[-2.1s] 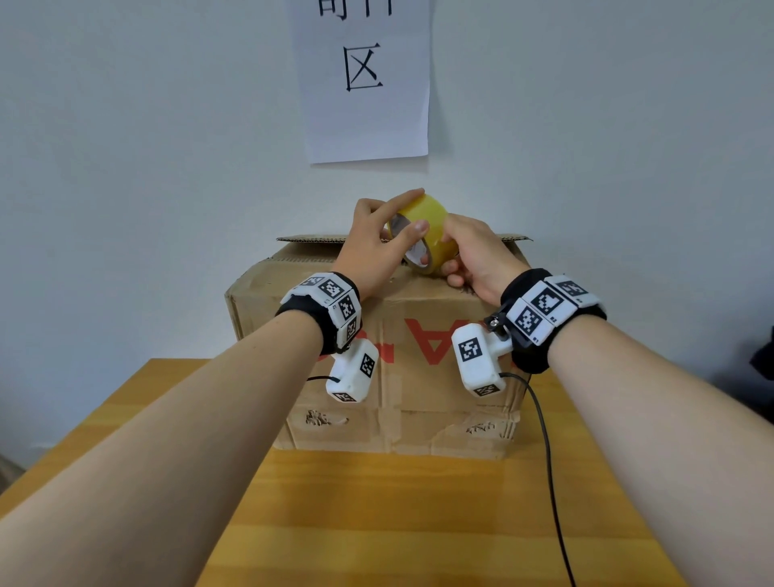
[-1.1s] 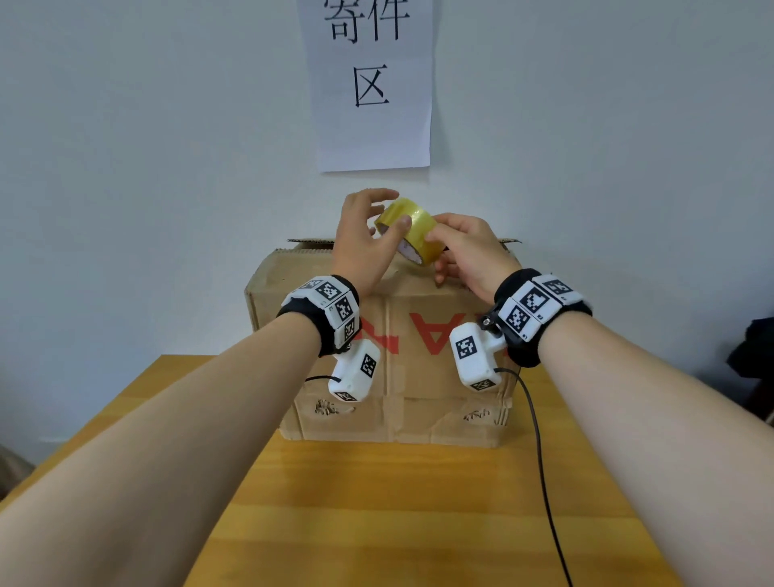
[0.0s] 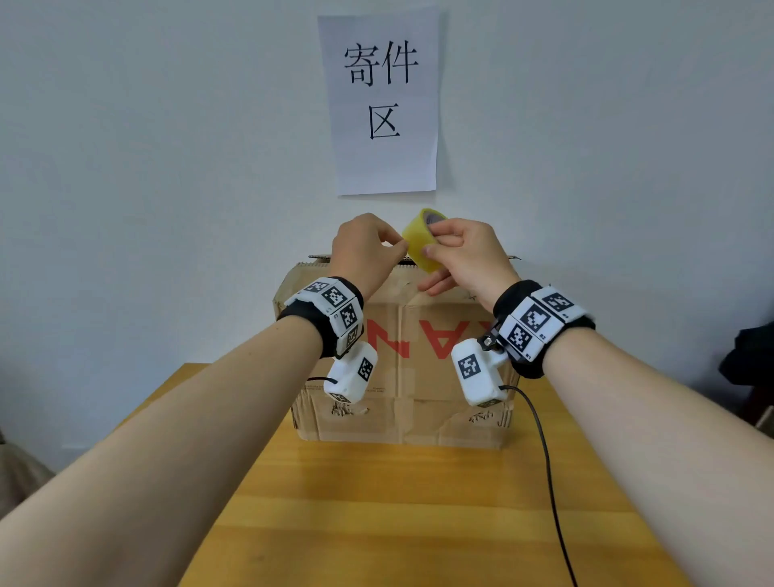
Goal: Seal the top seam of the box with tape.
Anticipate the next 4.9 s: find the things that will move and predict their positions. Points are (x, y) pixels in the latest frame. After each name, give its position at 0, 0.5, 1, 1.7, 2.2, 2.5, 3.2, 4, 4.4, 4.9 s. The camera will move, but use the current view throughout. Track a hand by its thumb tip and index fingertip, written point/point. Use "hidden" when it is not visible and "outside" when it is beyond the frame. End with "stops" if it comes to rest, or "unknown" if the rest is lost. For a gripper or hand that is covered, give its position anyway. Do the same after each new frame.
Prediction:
yellowish packing tape roll: (426, 240) (433, 237) (438, 232) (438, 234) (438, 241) (442, 261) (444, 258) (443, 251) (433, 257) (436, 258)
left hand: (403, 239)/(402, 246) (410, 235)/(409, 240) (413, 245)/(409, 256) (411, 219)/(411, 225) (406, 219)/(410, 229) (411, 179)/(414, 198) (378, 289)/(357, 288) (427, 251)/(431, 242) (417, 255)/(415, 252) (416, 257)/(416, 257)
right hand: (426, 249)/(428, 229) (432, 246)/(432, 228) (437, 247)/(438, 232) (434, 234)/(437, 225) (420, 249)/(441, 262) (430, 263)/(453, 278) (437, 256)/(437, 264) (431, 251)/(429, 255) (423, 259)/(424, 261) (424, 259)/(425, 263)

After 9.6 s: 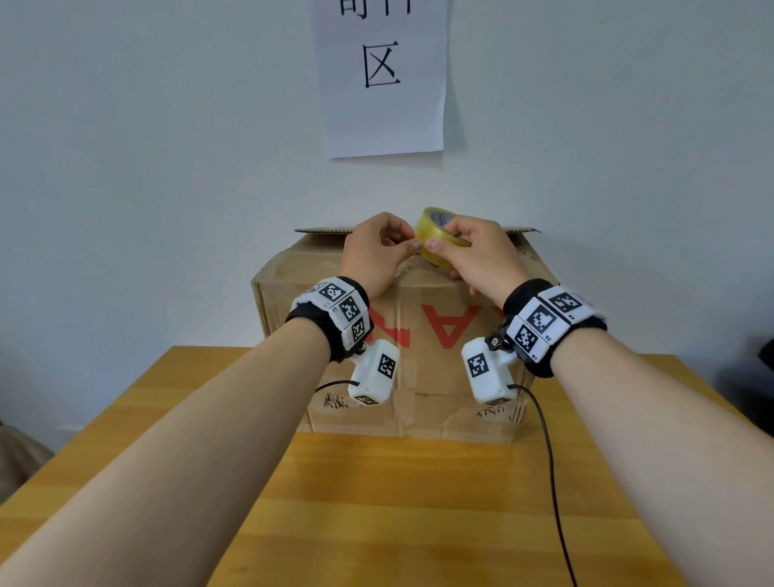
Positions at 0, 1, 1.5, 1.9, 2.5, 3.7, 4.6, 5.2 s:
left hand: (419, 242)/(411, 236) (420, 239)/(408, 239) (418, 242)/(407, 241) (420, 243)/(406, 241) (421, 245)/(411, 235) (439, 210)/(432, 231) (438, 216)/(428, 254) (437, 215)/(426, 253)
right hand: (427, 237)/(436, 247) (428, 235)/(434, 243) (427, 236)/(435, 248) (428, 236)/(435, 246) (426, 238)/(434, 247) (447, 217)/(448, 227) (458, 239)/(445, 248) (465, 246)/(433, 239)

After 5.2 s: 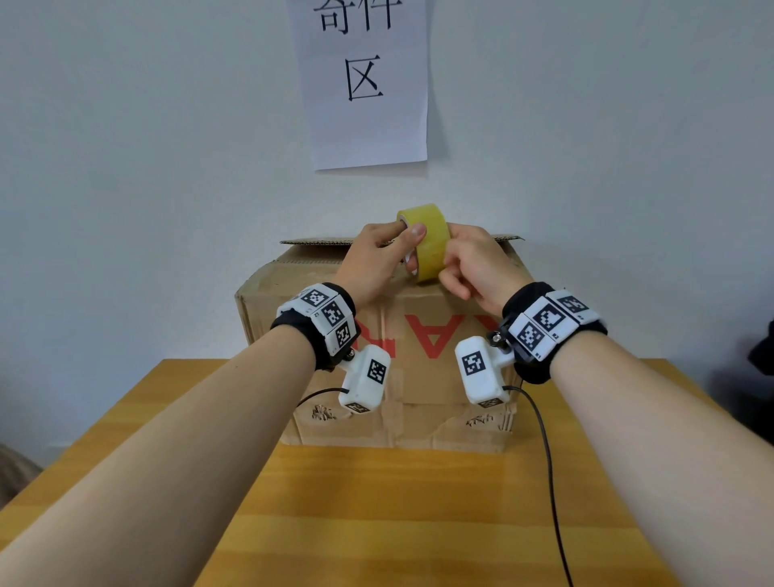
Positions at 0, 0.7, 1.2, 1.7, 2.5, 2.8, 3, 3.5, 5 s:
left hand: (418, 227)/(408, 264) (426, 226)/(412, 267) (425, 224)/(409, 264) (422, 224)/(414, 262) (429, 218)/(418, 261) (421, 228)/(416, 251) (420, 223)/(414, 250) (429, 221)/(418, 249) (427, 221)/(413, 243)

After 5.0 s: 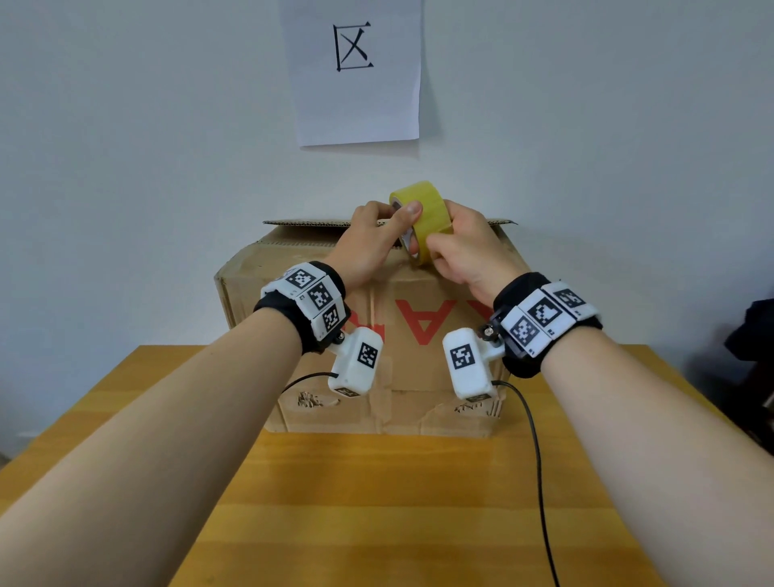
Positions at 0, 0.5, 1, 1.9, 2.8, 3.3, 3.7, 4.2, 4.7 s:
yellowish packing tape roll: (421, 221) (420, 222) (423, 222) (435, 217) (458, 227) (452, 225) (418, 217) (409, 231) (404, 225)
left hand: (421, 199)/(405, 224) (419, 201)/(410, 239) (417, 198)/(411, 244) (418, 197)/(416, 185) (442, 206)/(439, 214) (440, 210)/(426, 192) (398, 195)/(400, 195) (373, 206)/(381, 211) (366, 200)/(373, 205)
right hand: (432, 244)/(411, 223) (433, 241)/(414, 225) (446, 243)/(415, 224) (427, 215)/(421, 224) (454, 231)/(445, 240) (442, 215)/(432, 225) (411, 210)/(402, 212) (398, 219)/(406, 232) (394, 209)/(403, 224)

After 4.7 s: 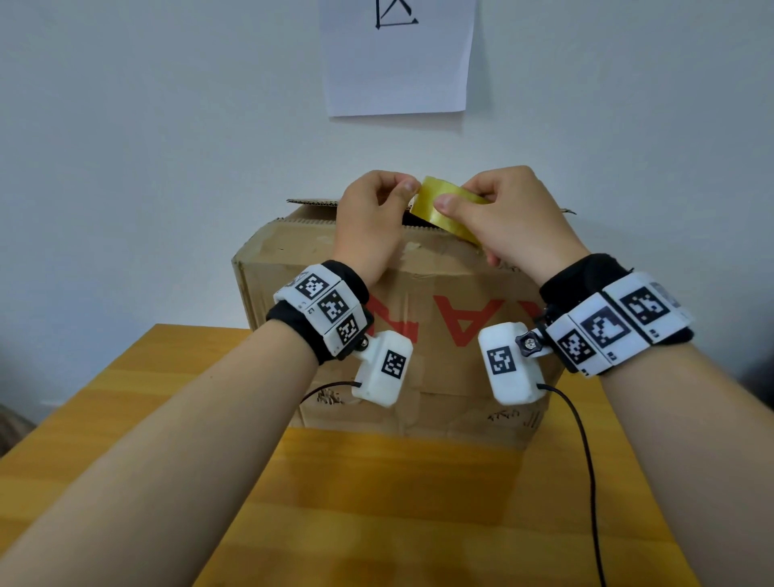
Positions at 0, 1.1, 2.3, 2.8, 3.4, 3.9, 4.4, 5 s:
yellowish packing tape roll: (450, 211) (462, 211) (500, 214) (504, 218) (504, 221) (506, 219) (503, 222) (517, 227)
left hand: (406, 180)/(414, 185) (410, 182)/(416, 186) (453, 183)/(458, 191) (455, 193)/(456, 206) (457, 196)/(456, 202) (457, 190)/(463, 195) (451, 198)/(451, 205) (467, 198)/(458, 210)
right hand: (441, 191)/(449, 209) (444, 187)/(461, 204) (488, 185)/(495, 212) (492, 190)/(505, 216) (492, 196)/(503, 221) (499, 185)/(506, 216) (494, 190)/(504, 217) (496, 203)/(517, 223)

